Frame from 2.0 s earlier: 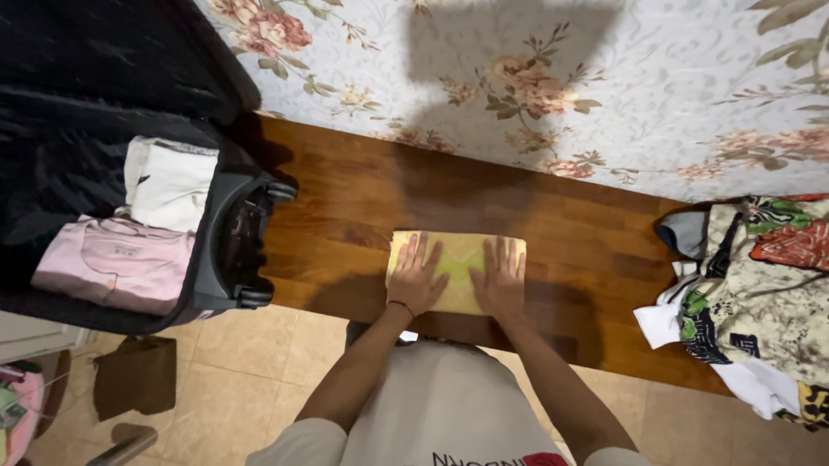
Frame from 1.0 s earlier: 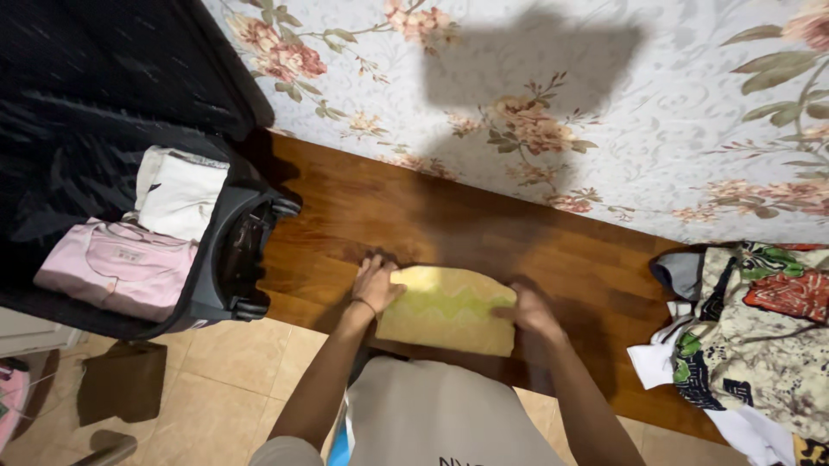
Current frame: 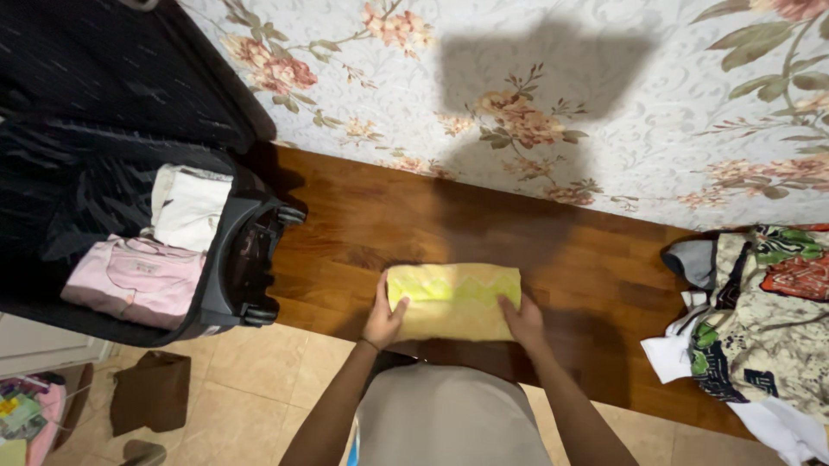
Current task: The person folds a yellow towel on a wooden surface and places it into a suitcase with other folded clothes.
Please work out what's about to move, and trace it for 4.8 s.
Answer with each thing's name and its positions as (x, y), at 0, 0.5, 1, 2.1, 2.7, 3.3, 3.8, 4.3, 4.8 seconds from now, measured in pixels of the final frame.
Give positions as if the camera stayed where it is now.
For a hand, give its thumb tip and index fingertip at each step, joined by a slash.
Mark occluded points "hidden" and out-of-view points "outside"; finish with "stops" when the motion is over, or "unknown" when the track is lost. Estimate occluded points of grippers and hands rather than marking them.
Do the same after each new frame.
yellow towel with green zigzag: (453, 302) (450, 289) (450, 289) (456, 286) (450, 293) (460, 284) (448, 291) (245, 220) (178, 206)
left hand: (408, 299)/(387, 268) (441, 291)/(428, 257) (440, 293)/(435, 263) (407, 281)/(389, 257) (433, 291)/(420, 263) (427, 284)/(415, 273) (401, 293)/(386, 285) (158, 216)/(142, 202) (126, 195)/(112, 182)
right hand: (500, 296)/(501, 292) (464, 291)/(470, 260) (462, 285)/(473, 255) (503, 281)/(523, 263) (465, 299)/(483, 266) (493, 289)/(506, 273) (486, 268)/(501, 246) (324, 227)/(331, 215) (229, 218)/(227, 207)

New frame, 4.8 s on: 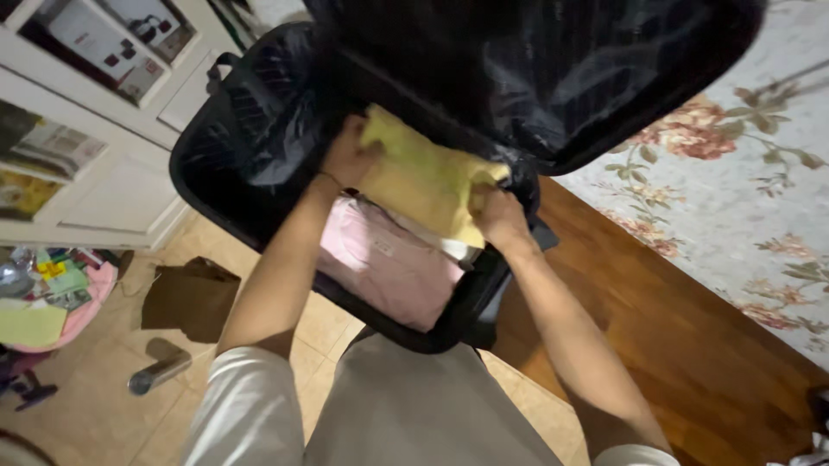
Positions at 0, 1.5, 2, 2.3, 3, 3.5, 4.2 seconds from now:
yellow towel with green zigzag: (425, 179) (438, 201) (432, 227) (438, 220) (447, 211) (408, 135) (408, 135)
folded white garment: (456, 249) (456, 249) (456, 249) (466, 175) (366, 110) (437, 194) (454, 205)
left hand: (381, 147)/(370, 127) (433, 171)/(436, 163) (446, 190)/(432, 174) (445, 168)/(441, 149) (378, 110)/(377, 65) (425, 161)/(424, 137) (434, 177)/(431, 156)
right hand: (473, 214)/(472, 201) (461, 221)/(458, 202) (460, 256)/(452, 225) (469, 253)/(463, 226) (450, 192)/(459, 172) (467, 191)/(485, 156) (458, 220)/(458, 188)

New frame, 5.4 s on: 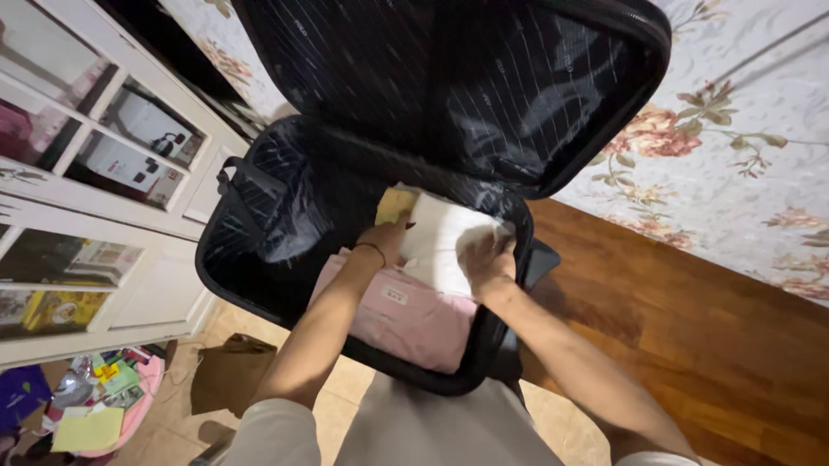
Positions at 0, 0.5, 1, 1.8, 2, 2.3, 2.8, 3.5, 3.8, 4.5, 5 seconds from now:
left hand: (402, 263)/(409, 212) (384, 252)/(385, 247) (388, 267)/(386, 265) (406, 272)/(425, 213) (408, 273)/(424, 215) (424, 267)/(428, 214) (435, 265)/(442, 228) (456, 257)/(455, 244) (419, 241)/(417, 222) (405, 249)/(405, 230) (427, 270)/(435, 228)
right hand: (475, 276)/(469, 239) (434, 272)/(431, 231) (445, 263)/(443, 247) (470, 295)/(470, 221) (471, 289)/(469, 220) (442, 266)/(449, 228) (454, 253)/(466, 253) (472, 248)/(477, 245) (449, 293)/(467, 240) (456, 301)/(461, 233) (456, 285)/(456, 238)

